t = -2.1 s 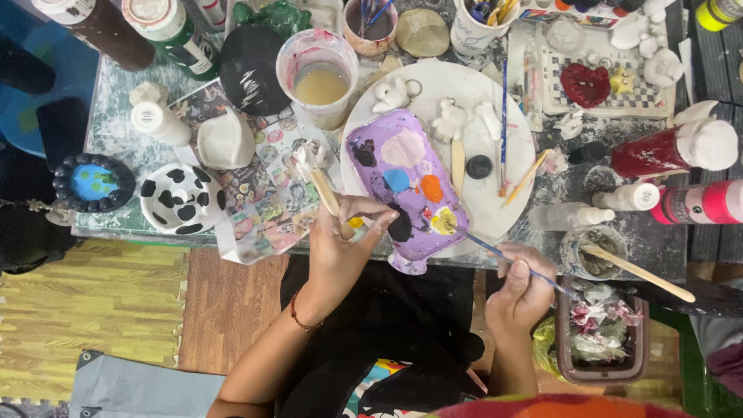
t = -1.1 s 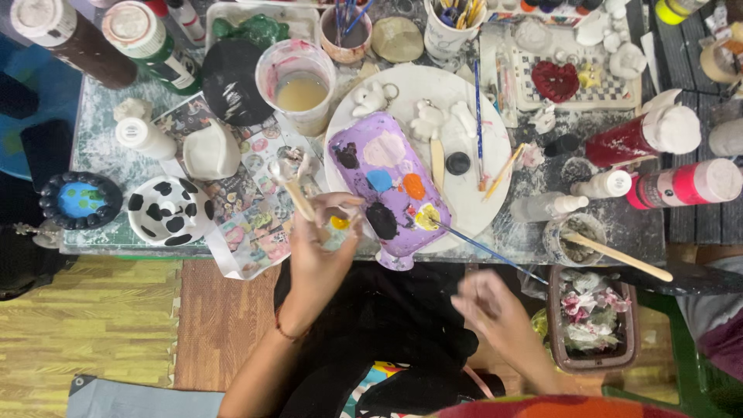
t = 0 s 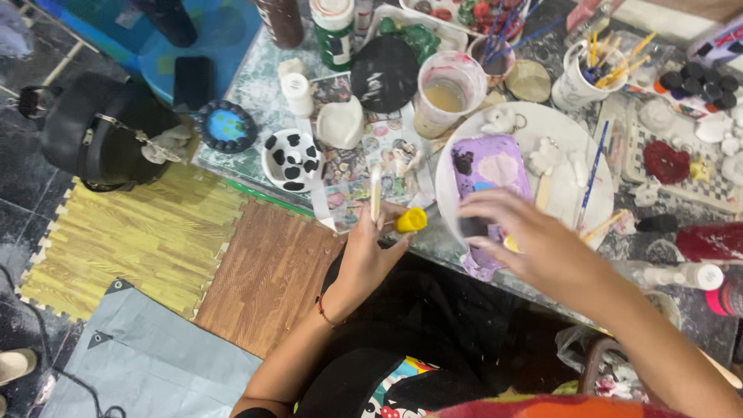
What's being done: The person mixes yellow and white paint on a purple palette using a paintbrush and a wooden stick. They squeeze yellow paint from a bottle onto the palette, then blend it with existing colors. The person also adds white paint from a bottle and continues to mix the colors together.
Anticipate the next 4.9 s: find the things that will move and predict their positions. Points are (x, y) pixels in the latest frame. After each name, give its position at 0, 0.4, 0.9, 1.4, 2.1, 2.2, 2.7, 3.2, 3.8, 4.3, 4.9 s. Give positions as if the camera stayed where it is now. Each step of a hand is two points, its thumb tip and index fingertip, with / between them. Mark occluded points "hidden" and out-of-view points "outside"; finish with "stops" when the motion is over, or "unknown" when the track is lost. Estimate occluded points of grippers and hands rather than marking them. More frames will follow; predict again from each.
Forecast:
purple paint palette: (490, 186) (490, 186) (490, 186) (490, 186) (490, 186) (490, 186) (490, 186) (490, 186) (490, 186) (490, 186) (504, 211)
blue paintbrush with yellow-coated tip: (572, 287) (572, 287) (572, 287) (572, 287) (572, 287) (572, 287) (572, 287) (572, 287) (572, 287) (571, 295) (581, 305)
wooden stick with white paint on its tip: (376, 195) (367, 195) (406, 195) (441, 181) (696, 3) outside outside outside (464, 184) (448, 196) (430, 175)
small yellow paint bottle: (410, 221) (416, 228) (442, 239) (471, 235) (670, 101) (702, 91) (696, 113) (710, 122) stops
small black bottle cap: (471, 225) (433, 226) (465, 235) (499, 228) (716, 93) (739, 88) (711, 104) (728, 112) stops
left hand: (412, 236)/(392, 218) (415, 242)/(389, 222) (436, 254)/(421, 232) (461, 246)/(450, 220) (655, 119)/(651, 79) (694, 106)/(671, 72) (718, 53)/(704, 31) (736, 66)/(716, 58) (484, 220)/(474, 210) (459, 213)/(461, 175) (458, 191)/(458, 159)
right hand: (477, 246)/(467, 210) (448, 246)/(424, 214) (482, 259)/(460, 219) (490, 242)/(503, 200) (709, 114)/(739, 90) (737, 93)/outside (697, 114)/(716, 96) (738, 130)/outside (542, 327)/(547, 302) (567, 298)/(570, 297) (580, 316)/(562, 310)

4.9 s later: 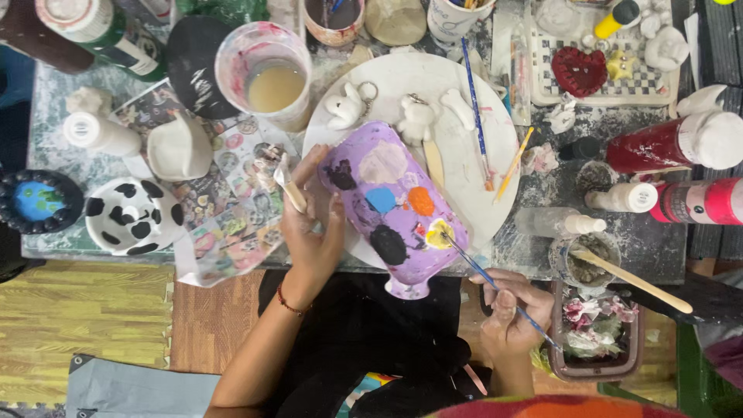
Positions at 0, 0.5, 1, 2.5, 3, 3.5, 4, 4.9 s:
blue paintbrush with yellow-coated tip: (499, 290) (504, 304) (506, 305) (510, 314) (508, 316) (510, 321) (511, 322) (505, 320)
wooden stick with white paint on its tip: (291, 189) (301, 197) (298, 209) (300, 201) (300, 201) (299, 202) (300, 202) (306, 204)
left hand: (336, 194)/(318, 159) (342, 202)/(322, 179) (344, 205)/(315, 211) (349, 205)/(324, 204) (347, 206)/(318, 213) (346, 207)/(317, 216) (347, 207)/(318, 214) (349, 209)/(329, 199)
right hand: (503, 299)/(489, 288) (503, 311)/(516, 295) (514, 315)/(520, 298) (513, 312)/(516, 304) (504, 318)/(505, 310) (508, 326)/(511, 310) (509, 339)/(514, 317) (517, 329)/(513, 315)

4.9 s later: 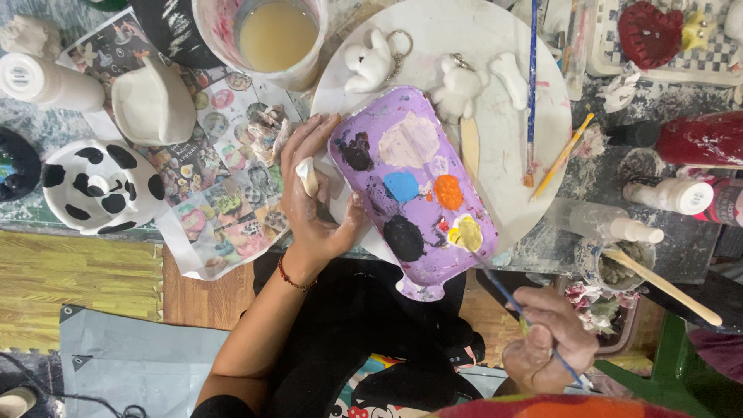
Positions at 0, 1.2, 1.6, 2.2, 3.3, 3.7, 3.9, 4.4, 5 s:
blue paintbrush with yellow-coated tip: (528, 318) (537, 315) (538, 314) (543, 314) (567, 292) (553, 310) (550, 315) (569, 278) (563, 305)
left hand: (361, 186)/(336, 172) (365, 184)/(335, 138) (365, 183)/(336, 143) (366, 184)/(337, 142) (368, 185)/(337, 137) (367, 186)/(339, 138) (368, 184)/(338, 135) (369, 185)/(337, 139) (367, 184)/(335, 133)
right hand: (540, 328)/(534, 309) (545, 323)/(542, 308) (538, 318)/(543, 305) (553, 310)/(544, 294) (583, 291)/(581, 284) (554, 305)/(557, 292) (557, 310)/(558, 296) (577, 277)/(582, 266) (564, 296)/(553, 285)

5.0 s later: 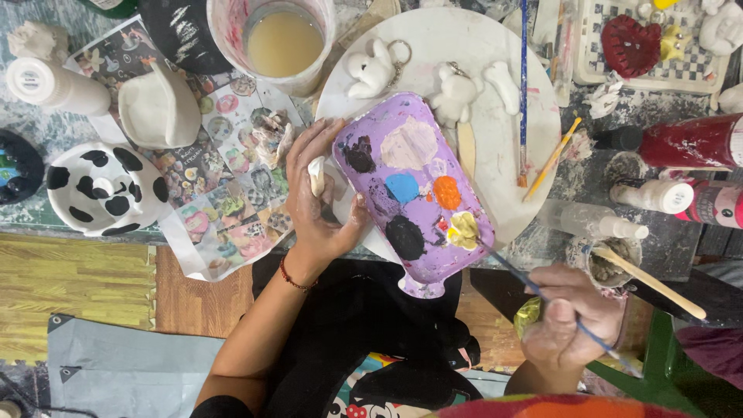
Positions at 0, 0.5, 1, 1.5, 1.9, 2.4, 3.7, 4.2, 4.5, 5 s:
blue paintbrush with yellow-coated tip: (554, 304) (537, 318) (534, 313) (540, 314) (527, 308) (531, 310) (524, 309) (531, 303) (525, 301) (536, 313)
left hand: (365, 189)/(334, 140) (365, 190)/(339, 154) (365, 188)/(339, 148) (366, 189)/(340, 158) (366, 187)/(342, 158) (366, 185)/(340, 173) (365, 184)/(337, 184) (364, 184)/(339, 179) (364, 184)/(336, 186) (363, 184)/(335, 186)
right hand: (555, 296)/(544, 285) (524, 323)/(533, 309) (536, 308)/(527, 299) (547, 314)/(563, 308) (527, 315)/(525, 297) (530, 314)/(527, 298) (525, 308)/(526, 302) (521, 302)/(528, 304) (528, 298)/(522, 292) (537, 303)/(534, 296)

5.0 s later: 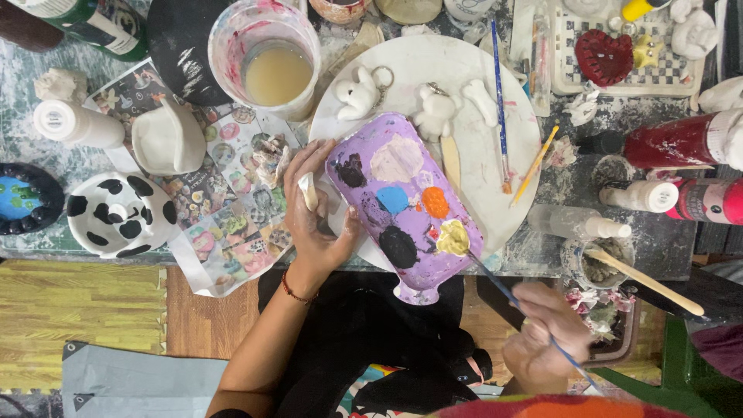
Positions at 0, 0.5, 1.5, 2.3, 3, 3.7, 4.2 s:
purple paint palette: (404, 202) (406, 203) (406, 201) (406, 202) (410, 201) outside outside
blue paintbrush with yellow-coated tip: (529, 318) (525, 289) (525, 322) (517, 304) (544, 292) outside outside
wooden stick with white paint on its tip: (308, 192) (310, 192) (310, 190) (310, 190) (295, 176) outside hidden
left hand: (356, 200)/(329, 203) (356, 203)/(331, 206) (355, 201)/(332, 200) (357, 203)/(333, 195) (347, 194)/(319, 155) outside outside
right hand: (529, 308)/(527, 302) (520, 290)/(532, 281) (518, 315)/(518, 308) (511, 296)/(515, 306) (547, 297)/(561, 284) outside outside

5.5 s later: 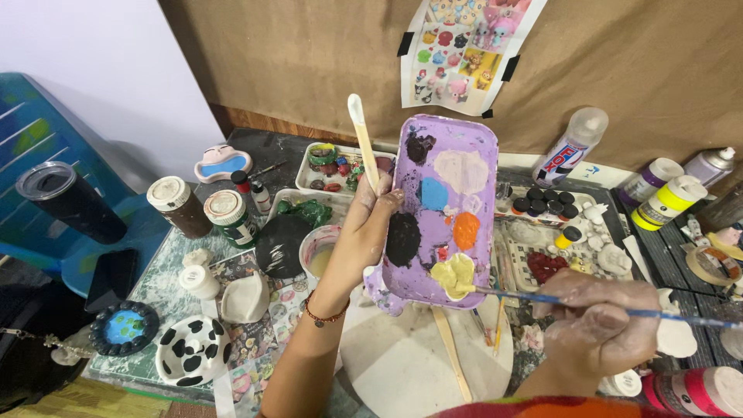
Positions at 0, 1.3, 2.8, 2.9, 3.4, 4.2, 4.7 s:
purple paint palette: (441, 211) (444, 222) (448, 228) stops
blue paintbrush with yellow-coated tip: (598, 309) (587, 339) (584, 309) (578, 299) (584, 326) (563, 354) (568, 344)
wooden stick with white paint on its tip: (365, 144) (374, 148) (380, 150) (381, 150) (386, 148) stops
left hand: (397, 195)/(393, 192) (402, 204)/(396, 204) (407, 206)/(400, 208) stops
right hand: (616, 322)/(590, 297) (598, 353)/(571, 321) (584, 295)/(577, 294) (579, 304)/(572, 294) (575, 337)/(553, 311) (560, 362)/(544, 327) (561, 354)/(545, 316)

